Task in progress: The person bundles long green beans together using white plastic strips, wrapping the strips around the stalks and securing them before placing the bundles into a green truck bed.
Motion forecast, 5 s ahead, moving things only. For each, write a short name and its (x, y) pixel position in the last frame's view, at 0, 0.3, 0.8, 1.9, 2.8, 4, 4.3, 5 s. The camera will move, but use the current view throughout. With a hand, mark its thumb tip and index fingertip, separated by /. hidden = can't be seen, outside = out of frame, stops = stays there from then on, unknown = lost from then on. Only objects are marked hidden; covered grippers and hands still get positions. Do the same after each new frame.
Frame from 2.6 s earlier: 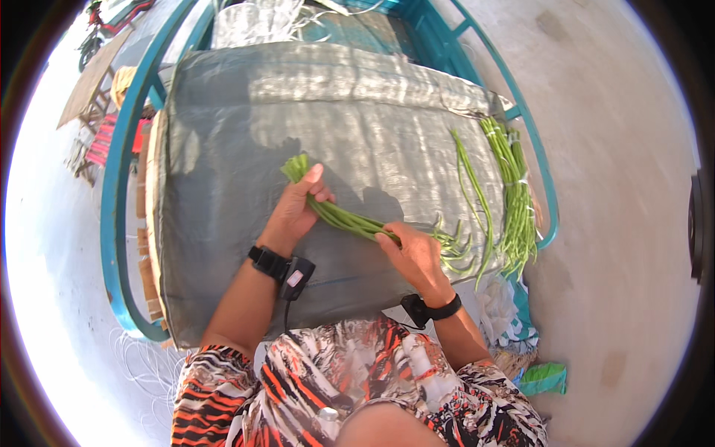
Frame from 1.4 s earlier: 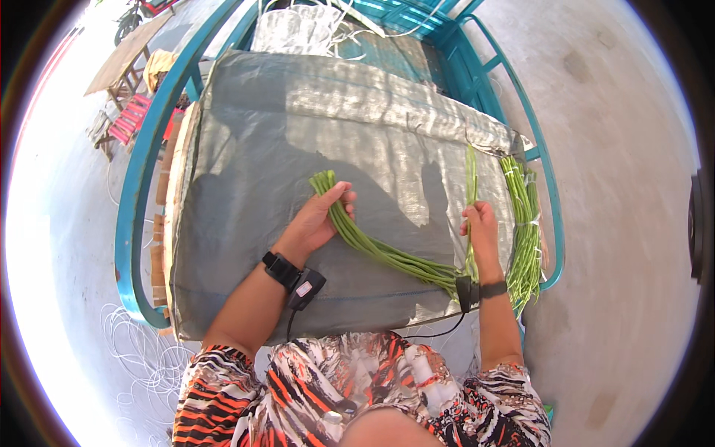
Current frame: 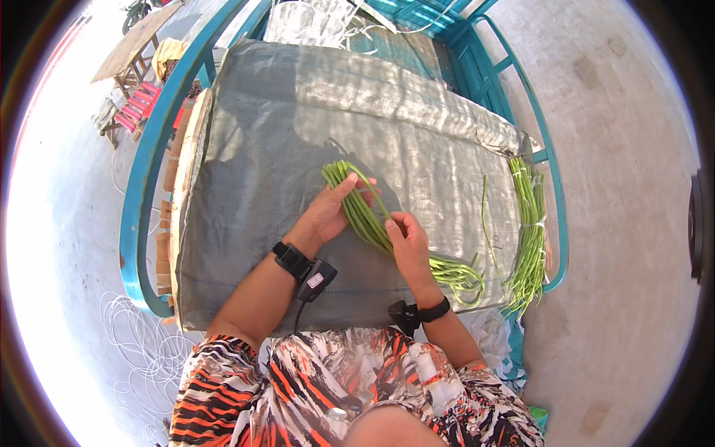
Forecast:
bunch of long green beans: (378, 238) (376, 238) (371, 233) (393, 248) (368, 231) (387, 238) (401, 240) (396, 240)
left hand: (353, 175)/(366, 181) (353, 173)/(362, 177) (356, 176)/(358, 189) (345, 171)/(344, 184) (349, 170)/(354, 178) (352, 170)/(351, 178) (353, 168)/(352, 168) (369, 179)/(374, 180)
right hand: (388, 222)/(387, 220) (381, 224)/(383, 223) (372, 231)/(380, 224) (477, 211)/(486, 209) (370, 211)/(372, 204) (408, 238)/(427, 217) (354, 209)/(373, 181) (351, 210)/(366, 187)

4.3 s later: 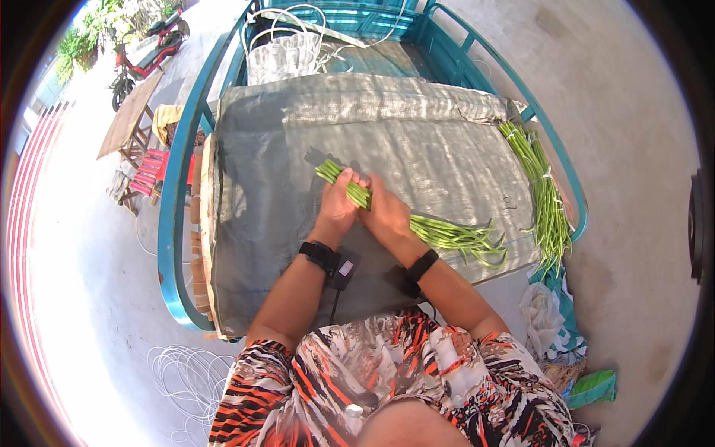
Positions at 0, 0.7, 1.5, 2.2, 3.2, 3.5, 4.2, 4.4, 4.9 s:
bunch of long green beans: (411, 223) (407, 225) (403, 221) (396, 223) (396, 232) (394, 232) (383, 223) (381, 221) (375, 216)
white plastic strip: hidden hidden hidden hidden hidden hidden (448, 180) (390, 146) (358, 140)
left hand: (349, 170)/(349, 171) (365, 175)/(372, 176) (337, 165)/(343, 181) (321, 167)/(327, 183) (316, 174)/(321, 187) (316, 175)/(321, 187) (327, 174)/(330, 187) (332, 172)/(336, 184) (342, 169)/(347, 185)
right hand: (361, 207)/(371, 178) (359, 209)/(367, 185) (459, 245)/(466, 235) (518, 263)/(520, 266) (560, 213)/(561, 205) (558, 207)/(558, 208) (401, 183)/(401, 180) (386, 150)/(382, 151) (391, 127)/(388, 128)

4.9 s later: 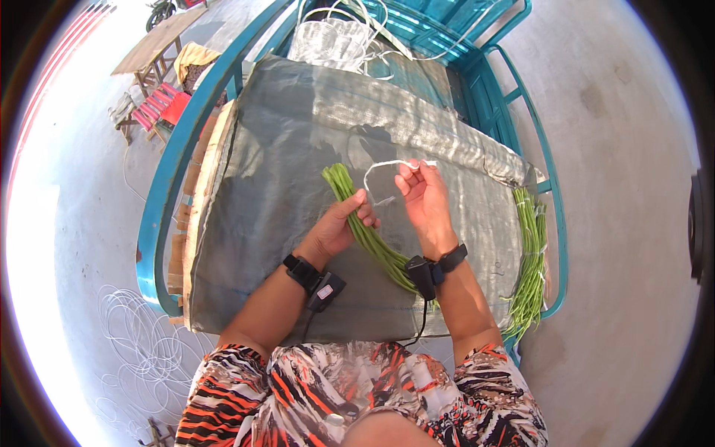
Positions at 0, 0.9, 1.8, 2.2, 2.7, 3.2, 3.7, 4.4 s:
bunch of long green beans: (378, 248) (370, 247) (375, 267) (383, 269) (383, 268) (375, 258) (371, 253) (367, 252)
white plastic strip: (385, 163) (320, 196) (356, 205) (353, 200) (361, 193) (354, 188) (347, 187) (342, 186)
left hand: (361, 190)/(360, 207) (368, 191)/(367, 201) (376, 204)/(368, 221) (371, 201)/(368, 213) (371, 201)/(367, 210) (353, 200)/(343, 177) (345, 190)/(346, 187) (341, 184)/(334, 192)
right hand: (423, 164)/(419, 163) (338, 153)/(335, 140) (355, 194)/(350, 198) (382, 210)/(379, 205) (395, 180)/(392, 191) (376, 178)/(368, 187) (365, 177)/(363, 185) (350, 197)/(351, 197)

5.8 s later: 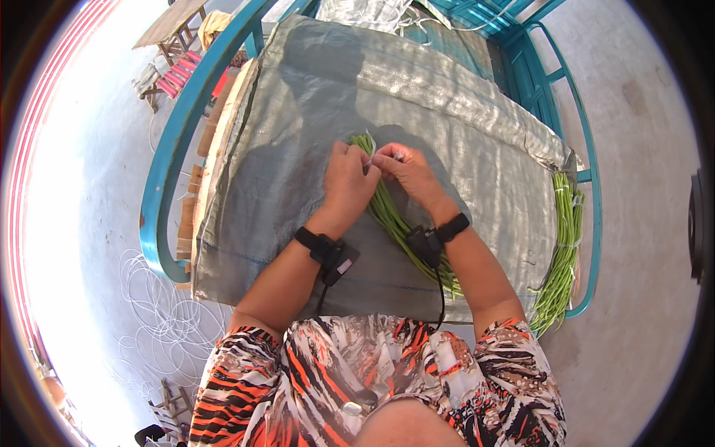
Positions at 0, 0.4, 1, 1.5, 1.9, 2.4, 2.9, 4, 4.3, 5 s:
bunch of long green beans: (394, 223) (395, 221) (395, 223) (398, 226) (397, 222) (395, 218) (410, 237) (418, 249) (414, 242) (414, 224)
white plastic strip: (370, 160) (371, 159) (374, 158) (375, 160) (376, 159) (379, 151) (409, 163) (393, 155) stops
white plastic strip: hidden hidden hidden hidden hidden hidden hidden hidden (487, 252) (412, 193)
left hand: (372, 167)/(362, 162) (370, 170)/(359, 165) (365, 164)/(357, 166) (368, 170)/(356, 171) (370, 168)/(359, 171) (374, 170)/(364, 173) (371, 164)/(350, 172) (352, 140)/(343, 166) (373, 148)/(345, 154) (381, 134)/(375, 146)
right hand: (377, 156)/(375, 161) (376, 155)/(375, 161) (383, 152)/(381, 151) (390, 145)/(388, 147) (384, 156)/(383, 164) (384, 141)/(388, 150) (441, 163)/(437, 161) (561, 270)/(563, 268) (494, 263)/(495, 259) (418, 210)/(412, 209)

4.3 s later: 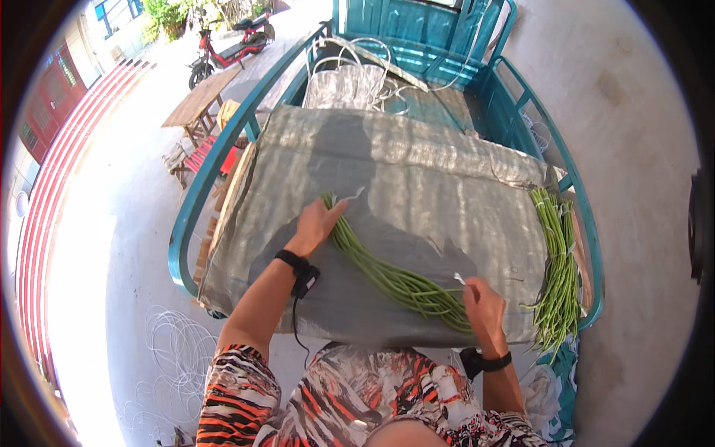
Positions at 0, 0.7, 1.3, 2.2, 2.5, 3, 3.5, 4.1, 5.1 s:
bunch of long green beans: (385, 277) (362, 262) (347, 256) (338, 254) (340, 256) (339, 260) (331, 263) stops
white plastic strip: (460, 279) (373, 232) (364, 222) hidden hidden hidden (367, 257) stops
left hand: (343, 204)/(326, 212) (345, 190)/(345, 202) (344, 190)/(356, 202) (351, 222)/(366, 229) (357, 250)/(368, 248) (351, 262)/(358, 245) (332, 249)/(333, 232) (357, 260)/(355, 256) (355, 251)/(356, 254)
right hand: (470, 289)/(470, 284) (380, 246)/(377, 246) (365, 239)/(360, 240) (374, 261)/(370, 264) (370, 257)/(366, 259) (368, 259)/(365, 261) (385, 250)/(384, 250) (369, 244)/(359, 249) (374, 254)/(367, 248)

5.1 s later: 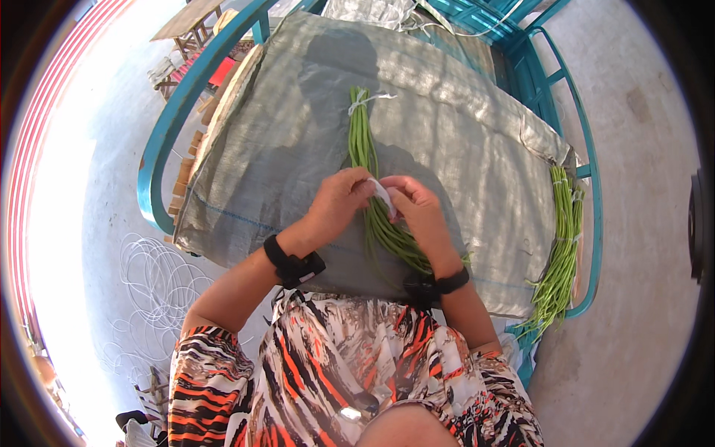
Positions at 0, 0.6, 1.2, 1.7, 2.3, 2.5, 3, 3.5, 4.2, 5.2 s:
white plastic strip: (381, 193) (362, 166) (367, 186) (370, 197) (368, 197) (371, 197) (369, 196) (373, 194) (368, 199) (355, 208)
left hand: (373, 184)/(372, 187) (373, 200)/(378, 186) (371, 199)/(367, 194) (367, 196)/(362, 190) (365, 199)/(355, 199) (372, 200)/(358, 202) (367, 201)/(355, 199) (367, 213)/(359, 208) (373, 220)/(364, 192) (364, 178)/(359, 171)
right hand: (393, 190)/(385, 182) (381, 190)/(378, 194) (382, 194)/(382, 194) (382, 197)/(382, 191) (380, 198)/(381, 193) (381, 197)/(382, 192) (385, 197)/(386, 192) (391, 187)/(392, 183) (378, 146)/(392, 139) (369, 149)/(374, 143)

